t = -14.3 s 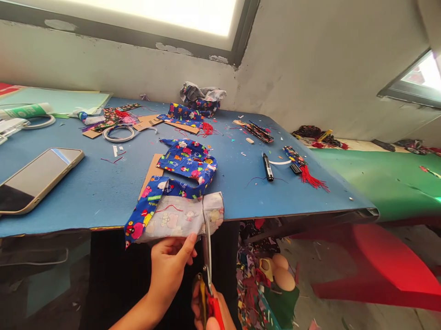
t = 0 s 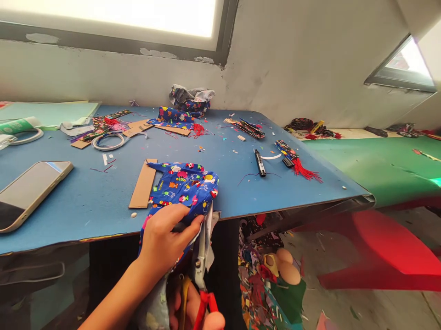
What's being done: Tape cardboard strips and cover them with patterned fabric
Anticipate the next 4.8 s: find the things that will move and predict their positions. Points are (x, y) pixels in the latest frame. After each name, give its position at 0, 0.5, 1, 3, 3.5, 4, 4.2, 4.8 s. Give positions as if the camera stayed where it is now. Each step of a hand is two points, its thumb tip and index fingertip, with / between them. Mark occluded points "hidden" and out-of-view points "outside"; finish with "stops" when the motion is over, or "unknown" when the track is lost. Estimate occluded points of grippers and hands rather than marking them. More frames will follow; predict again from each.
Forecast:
red and yellow handled scissors: hidden hidden (189, 225) (261, 164) (249, 251) (230, 258) (222, 261) (222, 265)
large blue patterned fabric: (181, 202) (178, 198) (166, 226) (134, 132) stops
small fabric strip with white backing: (212, 234) (212, 234) (212, 234) (200, 220) (199, 216) (206, 218) (206, 223) (205, 234)
left hand: (197, 217)/(190, 225) (197, 211)/(193, 217) (178, 159)/(168, 171) (212, 216)/(207, 208) (205, 186)/(201, 183) (212, 199)/(208, 202) (212, 206)/(211, 209) (212, 213)/(210, 218)

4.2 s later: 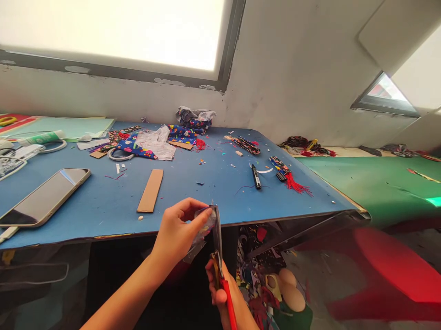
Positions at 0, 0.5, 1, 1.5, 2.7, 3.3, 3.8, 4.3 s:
red and yellow handled scissors: (219, 263) (218, 264) (218, 265) (215, 268) (234, 263) (232, 181) (223, 184) (222, 184)
small fabric strip with white backing: (205, 225) (205, 234) (206, 233) (203, 237) (194, 232) (137, 176) (139, 177) (145, 176)
left hand: (211, 209)/(210, 213) (211, 216)/(209, 221) (210, 217)/(209, 222) (210, 220)/(208, 224) (198, 220)/(195, 225) (144, 175)/(140, 170) (141, 175)/(143, 175) (122, 157)/(123, 162)
right hand: (224, 294)/(205, 272) (231, 292)/(201, 278) (229, 291)/(204, 287) (226, 297)/(200, 294) (221, 271)/(212, 287) (232, 183)/(237, 180) (226, 188)/(226, 183) (224, 178)/(227, 178)

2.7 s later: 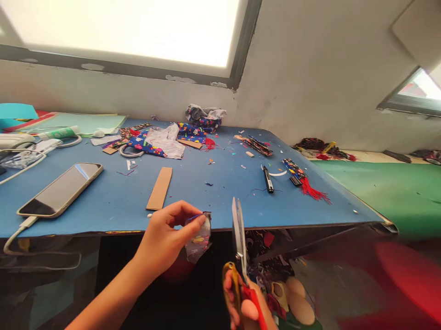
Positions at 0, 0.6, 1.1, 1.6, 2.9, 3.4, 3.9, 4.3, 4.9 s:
red and yellow handled scissors: (240, 266) (239, 181) (230, 182) (230, 183) (238, 183) stops
small fabric strip with white backing: (200, 231) (144, 172) (146, 172) (150, 172) stops
thin white tape roll: (132, 150) (132, 150) (132, 150) hidden (216, 167) (211, 170) (208, 173) stops
left hand: (206, 220)/(202, 225) (150, 171)/(146, 166) (147, 171)/(149, 171) (129, 152)/(129, 157) (174, 263)/(180, 262) unknown
right hand: (228, 274)/(217, 288) (240, 182)/(245, 179) (234, 187)/(233, 182) (232, 177)/(235, 176) (214, 165)/(209, 165) (208, 167)/(205, 167) (206, 170)/(202, 171) stops

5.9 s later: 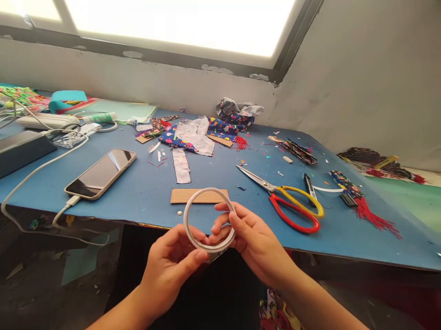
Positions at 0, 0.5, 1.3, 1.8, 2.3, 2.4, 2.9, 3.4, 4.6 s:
brown cardboard strip: (200, 196) (200, 196) (200, 196) (200, 196) (194, 187) (198, 188) (210, 184) stops
thin white tape roll: (209, 220) (213, 223) (224, 238) (229, 195) (227, 163) (228, 162) (229, 176) (235, 183) (250, 193)
left hand: (206, 245)/(204, 239) (206, 251)/(188, 217) (211, 261)/(214, 265) (184, 212)/(183, 213) (189, 204)/(186, 186) (203, 210)/(196, 185) (214, 197)/(210, 190) (218, 200)/(216, 197) (215, 207)/(221, 210)
right hand: (229, 210)/(218, 207) (231, 224)/(225, 224) (238, 253)/(231, 253) (243, 194)/(238, 189) (236, 168)/(236, 164) (236, 169)/(239, 165) (235, 185)/(240, 185) (242, 191)/(246, 190) (260, 195)/(261, 192)

